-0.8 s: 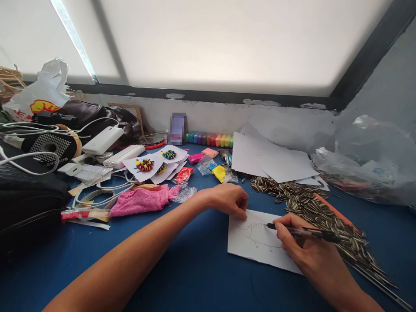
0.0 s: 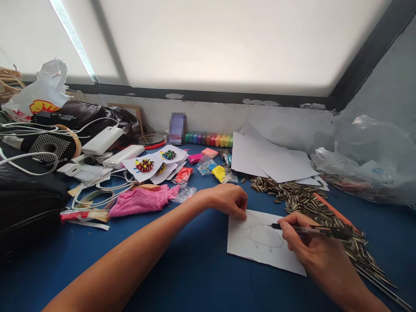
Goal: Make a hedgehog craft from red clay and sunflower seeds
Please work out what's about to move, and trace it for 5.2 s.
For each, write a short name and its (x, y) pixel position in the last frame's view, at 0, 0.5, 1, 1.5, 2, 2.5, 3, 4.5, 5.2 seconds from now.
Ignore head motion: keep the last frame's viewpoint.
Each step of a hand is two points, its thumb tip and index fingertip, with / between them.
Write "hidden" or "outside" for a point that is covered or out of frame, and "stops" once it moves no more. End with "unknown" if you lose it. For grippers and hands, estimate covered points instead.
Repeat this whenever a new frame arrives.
black and clear pen: (309, 230) (303, 231) (304, 231) (311, 230) (307, 230) (311, 230) (309, 230) (292, 237) (295, 238)
right hand: (281, 222)/(282, 236) (277, 222)/(278, 234) (278, 223)/(280, 236) (282, 222)/(285, 236) (281, 222)/(283, 235) (285, 223)/(286, 237) (283, 223)/(286, 237) (266, 229)/(264, 237) (268, 229)/(267, 240)

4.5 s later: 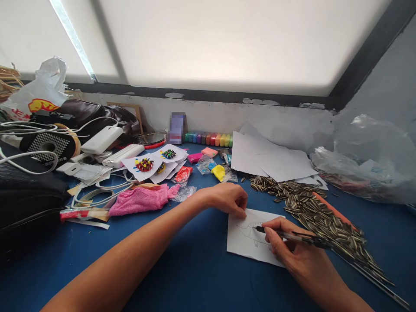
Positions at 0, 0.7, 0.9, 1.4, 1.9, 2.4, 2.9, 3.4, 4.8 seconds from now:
black and clear pen: (292, 236) (294, 237) (304, 232) (317, 229) (319, 225) (314, 222) (301, 224) (296, 227) (293, 227)
right hand: (266, 228)/(263, 236) (267, 227)/(267, 238) (279, 221)/(273, 226) (280, 219)/(277, 226) (291, 215)/(284, 228) (280, 213)/(280, 230) (271, 217)/(276, 231) (269, 219)/(274, 235) (264, 219)/(268, 233)

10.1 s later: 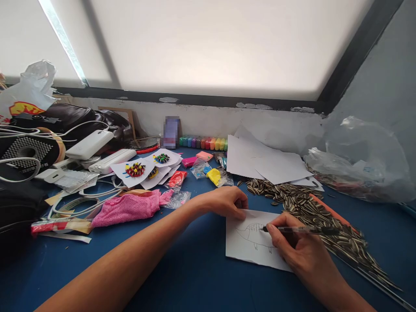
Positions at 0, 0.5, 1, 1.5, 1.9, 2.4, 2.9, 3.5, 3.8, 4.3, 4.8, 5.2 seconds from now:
black and clear pen: (299, 230) (305, 227) (302, 227) (303, 228) (305, 227) (315, 228) (308, 230) (306, 230) (305, 231) (308, 231) stops
right hand: (269, 225)/(272, 237) (272, 222)/(276, 234) (270, 223)/(274, 235) (270, 223)/(274, 235) (272, 222)/(277, 236) (279, 220)/(283, 235) (275, 226)/(279, 238) (275, 225)/(278, 237) (275, 225)/(278, 238) (277, 225)/(281, 239) stops

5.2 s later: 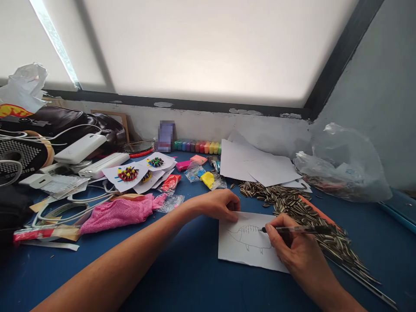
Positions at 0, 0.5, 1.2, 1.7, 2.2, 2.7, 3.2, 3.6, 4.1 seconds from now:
right hand: (267, 225)/(271, 238) (266, 226)/(271, 239) (270, 224)/(274, 238) (270, 226)/(276, 239) (269, 226)/(274, 238) (269, 227)/(274, 240) (271, 225)/(276, 240) (273, 225)/(279, 240) (270, 226)/(276, 240)

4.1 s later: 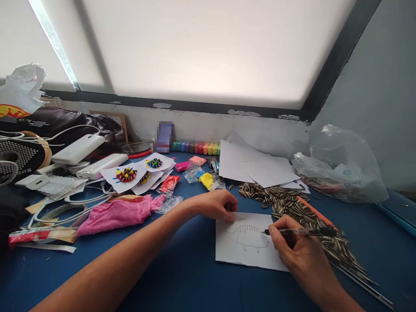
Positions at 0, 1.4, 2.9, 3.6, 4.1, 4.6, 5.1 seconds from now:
black and clear pen: (299, 231) (296, 232) (293, 233) (288, 232) (289, 233) (288, 234) (292, 233)
right hand: (268, 227)/(274, 240) (268, 227)/(274, 241) (263, 229)/(267, 242) (259, 229)/(262, 241) (259, 229)/(263, 242) (260, 229)/(263, 243) (263, 228)/(268, 242)

